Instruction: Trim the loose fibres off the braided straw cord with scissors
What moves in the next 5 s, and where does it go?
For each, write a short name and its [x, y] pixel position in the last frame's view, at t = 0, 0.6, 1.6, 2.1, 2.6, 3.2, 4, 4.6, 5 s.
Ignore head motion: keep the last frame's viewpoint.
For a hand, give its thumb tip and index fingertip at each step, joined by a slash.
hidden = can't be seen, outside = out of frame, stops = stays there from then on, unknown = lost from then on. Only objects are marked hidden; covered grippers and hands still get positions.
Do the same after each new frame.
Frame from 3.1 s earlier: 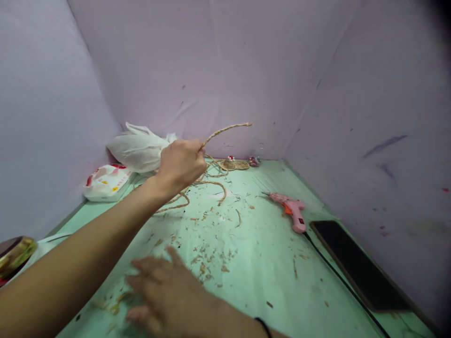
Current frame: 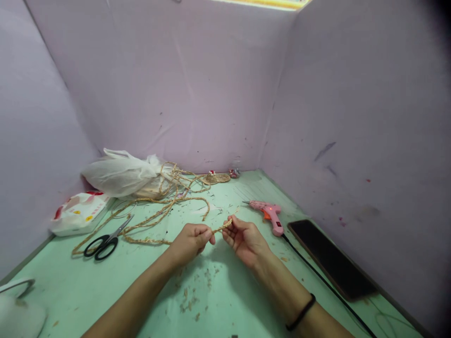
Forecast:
braided straw cord: [217, 230] [218, 229] [220, 227] [211, 224] [210, 234] [214, 234] [213, 235] [208, 236] [177, 245]
left hand: [216, 231]/[213, 243] [215, 231]/[213, 244] [214, 233]/[211, 242] [198, 229]/[194, 237] [208, 236]/[206, 245] [211, 240]/[211, 251] [210, 237]/[207, 249] [211, 237]/[205, 248] [118, 228]/[115, 229]
right hand: [229, 216]/[230, 219] [225, 215]/[221, 217] [239, 207]/[237, 210] [255, 199]/[254, 200] [216, 223]/[214, 229] [217, 225]/[216, 228] [221, 221]/[223, 226] [214, 232]/[217, 232] [215, 233]/[218, 230]

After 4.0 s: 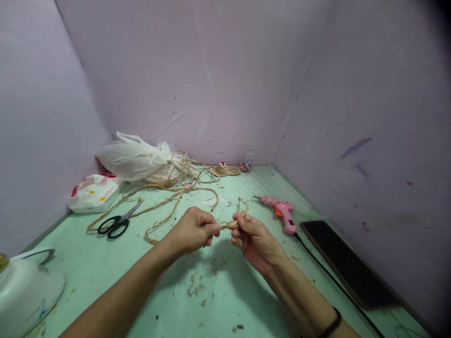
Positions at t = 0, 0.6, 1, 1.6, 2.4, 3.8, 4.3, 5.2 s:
braided straw cord: [225, 226] [219, 226] [188, 232] [199, 226] [221, 234] [233, 208] [227, 210] [237, 206]
black-handled scissors: [123, 219] [123, 219] [123, 219] [123, 214] [213, 232] [215, 231] [213, 230] [216, 225]
left hand: [221, 227]/[217, 239] [222, 227]/[215, 238] [130, 210]/[127, 211] [116, 211]/[111, 212] [203, 231]/[199, 233] [207, 246]/[215, 229] [199, 248]/[210, 241] [202, 240]/[214, 219]
right hand: [235, 212]/[236, 218] [227, 224]/[229, 224] [228, 224]/[230, 221] [229, 220]/[231, 222] [225, 226]/[225, 228] [244, 208]/[245, 205] [242, 210]/[244, 206] [251, 203]/[247, 204]

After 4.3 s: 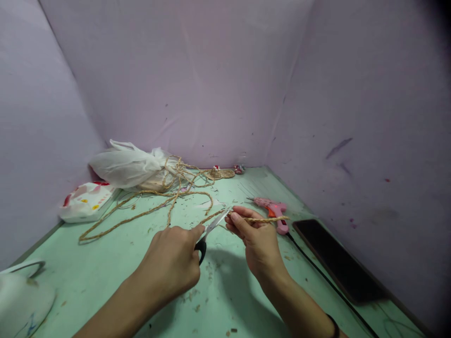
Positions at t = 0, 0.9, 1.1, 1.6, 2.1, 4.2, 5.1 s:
braided straw cord: [217, 214] [227, 210] [225, 210] [211, 216] [195, 224] [202, 222] [208, 216]
black-handled scissors: [205, 235] [208, 229] [207, 229] [192, 226] [167, 211] [105, 249] [105, 244]
left hand: [190, 253]/[202, 246] [194, 245]/[206, 223] [192, 245]/[208, 234] [205, 221]/[202, 225] [182, 209]/[178, 206] [130, 223]/[126, 224] unknown
right hand: [231, 213]/[234, 209] [239, 206]/[236, 207] [239, 206]/[237, 207] [231, 213]/[231, 212] [217, 229]/[219, 224] [230, 213]/[227, 217] [232, 213]/[226, 219]

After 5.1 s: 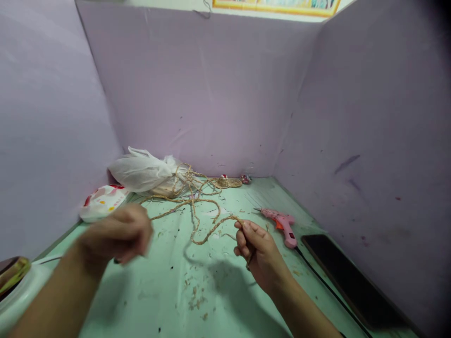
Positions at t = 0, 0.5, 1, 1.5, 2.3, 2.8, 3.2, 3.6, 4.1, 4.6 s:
braided straw cord: [218, 223] [195, 244] [198, 252] [211, 241] [206, 253] [198, 264] [191, 261] [195, 237] [233, 237] [235, 241]
right hand: [241, 222]/[235, 227] [202, 264]/[199, 278] [210, 251]/[210, 261] [213, 218]/[212, 220] [202, 237]/[206, 247] [194, 280]/[206, 292] [197, 294]/[207, 301] [213, 273]/[217, 279] [226, 241]/[227, 232] [227, 244]/[228, 240]

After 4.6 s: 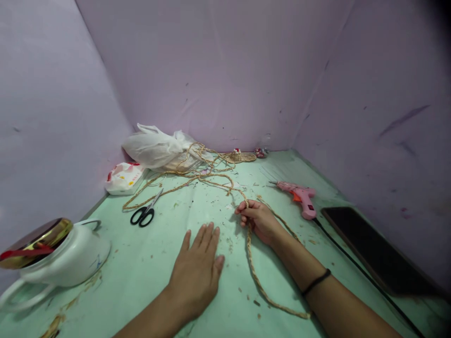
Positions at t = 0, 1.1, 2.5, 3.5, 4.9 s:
braided straw cord: [248, 210] [248, 212] [232, 204] [208, 213] [217, 210]
left hand: [219, 254]/[217, 229] [209, 256]/[211, 263] [197, 242]/[194, 239] [202, 182]/[196, 190] [211, 191]/[206, 194]
right hand: [239, 213]/[241, 209] [239, 214]/[239, 209] [231, 204]/[221, 211] [221, 241]/[222, 267] [219, 222]/[216, 229]

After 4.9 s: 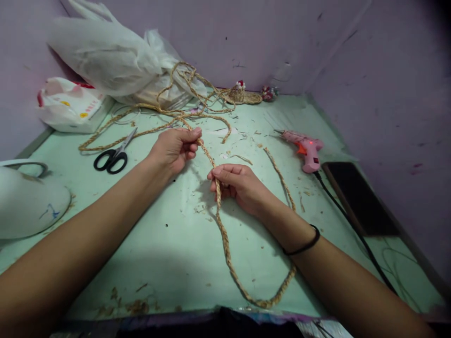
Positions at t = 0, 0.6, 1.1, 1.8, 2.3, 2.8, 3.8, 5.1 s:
braided straw cord: [210, 158] [218, 170] [200, 151] [218, 156] [213, 158] [232, 146] stops
black-handled scissors: [118, 152] [118, 152] [118, 152] [118, 152] [118, 152] [118, 152] [135, 144] [198, 172]
left hand: [203, 132]/[197, 136] [230, 151]/[215, 160] [190, 114]/[186, 118] [228, 154]/[215, 159] [219, 144]/[207, 151] unknown
right hand: [213, 172]/[209, 179] [216, 162]/[210, 175] [210, 183]/[209, 199] [215, 160]/[211, 178] [213, 165]/[211, 183] [228, 153]/[224, 153] [229, 152]/[226, 153] [230, 151]/[225, 149]

